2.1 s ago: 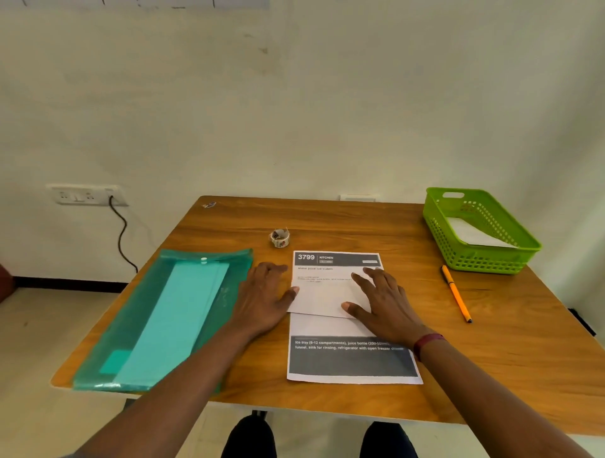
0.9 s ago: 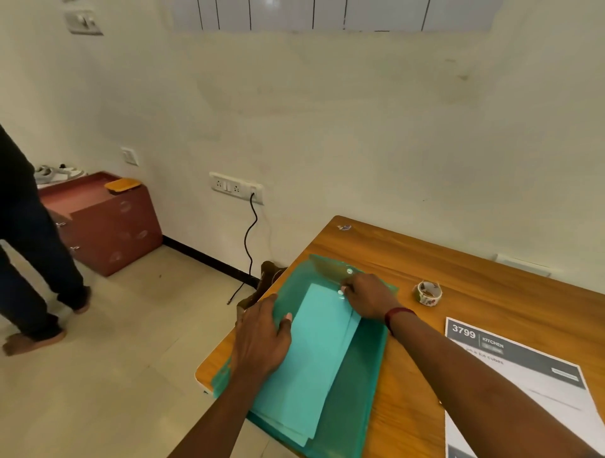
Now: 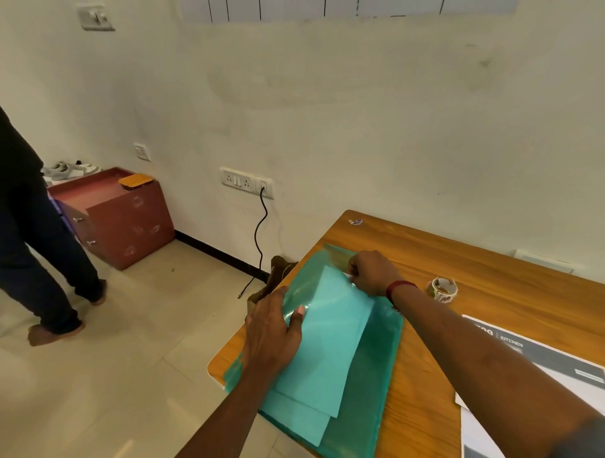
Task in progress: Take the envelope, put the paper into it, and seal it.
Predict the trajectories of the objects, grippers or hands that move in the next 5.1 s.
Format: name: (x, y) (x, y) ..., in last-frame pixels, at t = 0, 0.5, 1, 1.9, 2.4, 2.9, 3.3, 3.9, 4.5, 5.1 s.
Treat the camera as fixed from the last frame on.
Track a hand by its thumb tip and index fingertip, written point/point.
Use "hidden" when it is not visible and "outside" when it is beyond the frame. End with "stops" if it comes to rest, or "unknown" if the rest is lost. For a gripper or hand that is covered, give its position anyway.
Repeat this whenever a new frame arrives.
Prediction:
white envelope: (326, 338) (353, 291) (370, 250) (429, 381) (496, 431) outside (531, 456) outside outside (567, 435)
left hand: (300, 306)/(284, 286) (302, 308)/(285, 286) (302, 309)/(287, 285) (304, 299)/(296, 276) outside/(531, 386) outside/(540, 403) outside/(521, 406) outside outside (497, 436)/(516, 357)
right hand: (360, 277)/(355, 280) (378, 235)/(369, 234) (393, 201)/(379, 191) (516, 409)/(521, 402) outside/(583, 453) outside outside outside outside outside

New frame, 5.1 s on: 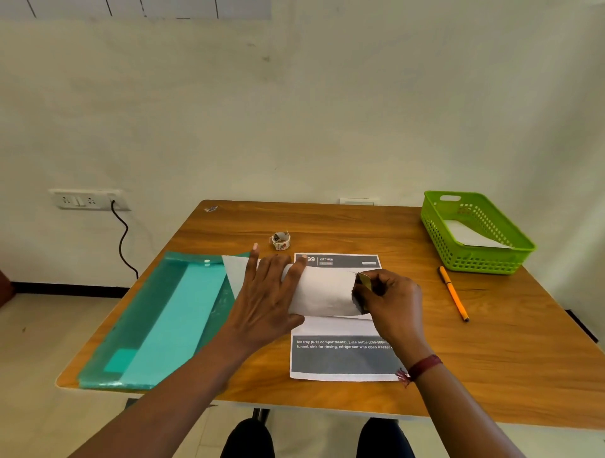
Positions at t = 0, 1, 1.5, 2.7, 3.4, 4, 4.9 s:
white envelope: (298, 286) (284, 306) (282, 302) (250, 287) (258, 285) (268, 294) (271, 291)
folded white paper: (340, 310) hidden hidden (341, 297) (370, 291) (372, 296) (358, 285)
left hand: (304, 317)/(300, 261) (292, 336)/(294, 276) (298, 329)/(295, 273) (271, 313)/(258, 254) (279, 312)/(268, 252) (285, 322)/(283, 260) (298, 315)/(283, 264)
right hand: (355, 286)/(354, 287) (338, 325)/(337, 297) (338, 318)/(337, 295) (348, 306)/(351, 275) (390, 276)/(381, 274) (375, 274)/(368, 273) (390, 287)/(397, 276)

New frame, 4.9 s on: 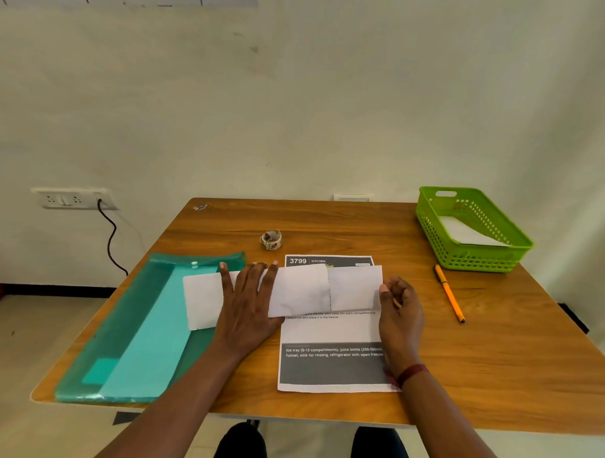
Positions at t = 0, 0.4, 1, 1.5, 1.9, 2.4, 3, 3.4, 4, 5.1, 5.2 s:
white envelope: (260, 295) (264, 296) (292, 295) (313, 296) (304, 291) (322, 285) (336, 272) (341, 263) (337, 272) (325, 256) (324, 265)
folded white paper: (350, 288) (354, 291) (362, 292) hidden hidden hidden hidden hidden hidden hidden hidden
left hand: (289, 318)/(272, 266) (292, 321)/(276, 265) (313, 322)/(301, 267) (334, 324)/(323, 266) (334, 312)/(315, 253) (362, 303)/(328, 240) (345, 230)/(345, 203) (358, 201)/(352, 209) (335, 199)/(342, 214) (267, 226)/(253, 225) (265, 239)/(259, 240)
right hand: (384, 288)/(391, 277) (380, 289)/(381, 281) (398, 286)/(380, 277) (394, 285)/(381, 272) (377, 282)/(390, 273) (377, 265)/(392, 250) (373, 239)/(376, 225) (371, 216)/(382, 203) (392, 213)/(393, 188) (372, 278)/(365, 268) (375, 284)/(368, 274)

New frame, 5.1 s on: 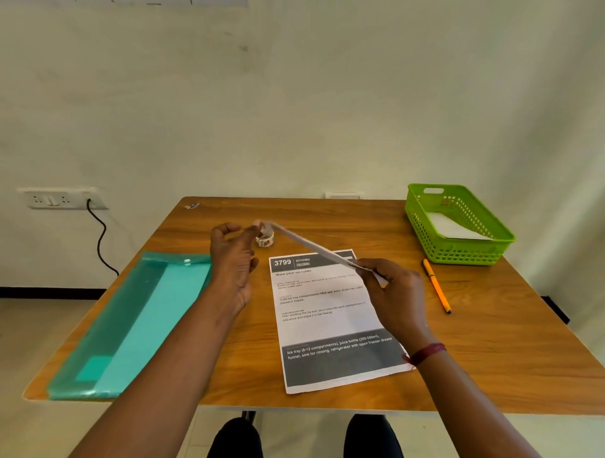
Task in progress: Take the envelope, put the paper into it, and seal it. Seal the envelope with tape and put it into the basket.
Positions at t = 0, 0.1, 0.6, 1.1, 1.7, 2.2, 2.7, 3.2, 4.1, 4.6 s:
white envelope: (317, 249) (315, 259) (328, 303) (325, 306) stops
small roll of printed tape: (265, 238) (265, 238) (265, 238) (265, 238) (265, 238) (265, 238) (265, 238) (267, 234) (303, 245) (322, 281)
left hand: (260, 222)/(246, 221) (258, 234)/(252, 236) (274, 291)/(270, 286) (307, 309)/(299, 288) (307, 309)/(302, 280) (307, 308)/(299, 279) (307, 306)/(298, 278) (267, 242)/(261, 234) (305, 258)/(305, 255) (320, 297)/(318, 290)
right hand: (362, 271)/(355, 261) (365, 276)/(358, 267) (354, 313)/(346, 300) (336, 319)/(337, 289) (330, 312)/(340, 281) (344, 308)/(356, 280) (343, 308)/(356, 280) (344, 307)/(357, 278) (350, 302)/(360, 279) (358, 290)/(354, 283)

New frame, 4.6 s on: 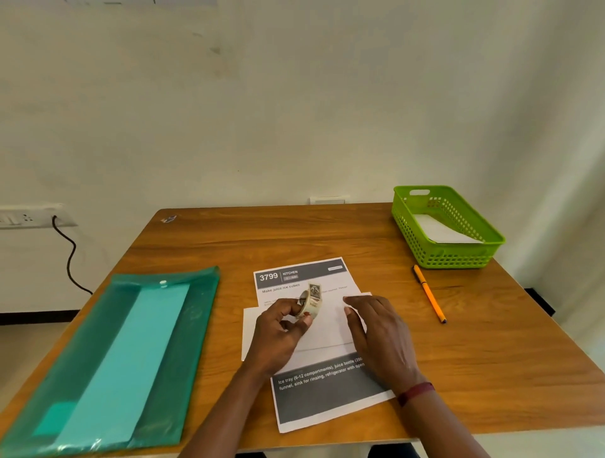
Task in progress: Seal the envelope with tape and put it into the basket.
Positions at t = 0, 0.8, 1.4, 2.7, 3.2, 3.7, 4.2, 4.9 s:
small roll of printed tape: (310, 300) (307, 309) (308, 311) (242, 251) (242, 256) (236, 256) stops
small piece of printed tape: hidden hidden (317, 308) (328, 307) (323, 310) (323, 310) (373, 285) (378, 301)
left hand: (310, 317)/(307, 308) (310, 312)/(314, 311) (311, 314)/(313, 311) (244, 256)/(240, 253) (245, 258)/(242, 249) (299, 302)/(301, 287) (358, 314)/(354, 294) (372, 320)/(369, 299)
right hand: (349, 307)/(344, 299) (316, 305)/(315, 301) (323, 309)/(322, 305) (333, 311)/(331, 302) (329, 313)/(327, 303) (328, 309)/(327, 302) (378, 286)/(375, 283) (380, 298)/(378, 299)

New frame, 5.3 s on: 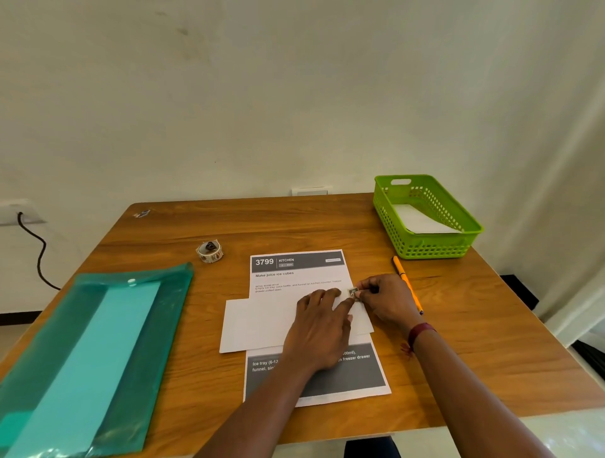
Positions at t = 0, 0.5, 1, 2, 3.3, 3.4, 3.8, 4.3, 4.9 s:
white envelope: (293, 321) (293, 321) (293, 321) (296, 318) (292, 285) (295, 276) (338, 261) (408, 236) (428, 204)
small piece of printed tape: (355, 294) (354, 295) (354, 295) (351, 296) (318, 239) (314, 226) (332, 199) (376, 186) (398, 176)
left hand: (348, 314)/(347, 295) (347, 315)/(350, 295) (347, 314)/(350, 297) (243, 304)/(238, 287) (249, 276)/(248, 286) (254, 273)/(255, 284) (313, 275)/(309, 278) (399, 285)/(387, 264) (429, 232)/(406, 221)
right hand: (357, 291)/(355, 287) (362, 293)/(355, 285) (363, 301)/(362, 307) (290, 347)/(286, 326) (303, 339)/(304, 330) (310, 328)/(308, 323) (362, 294)/(354, 292) (444, 254)/(439, 251) (462, 205)/(461, 210)

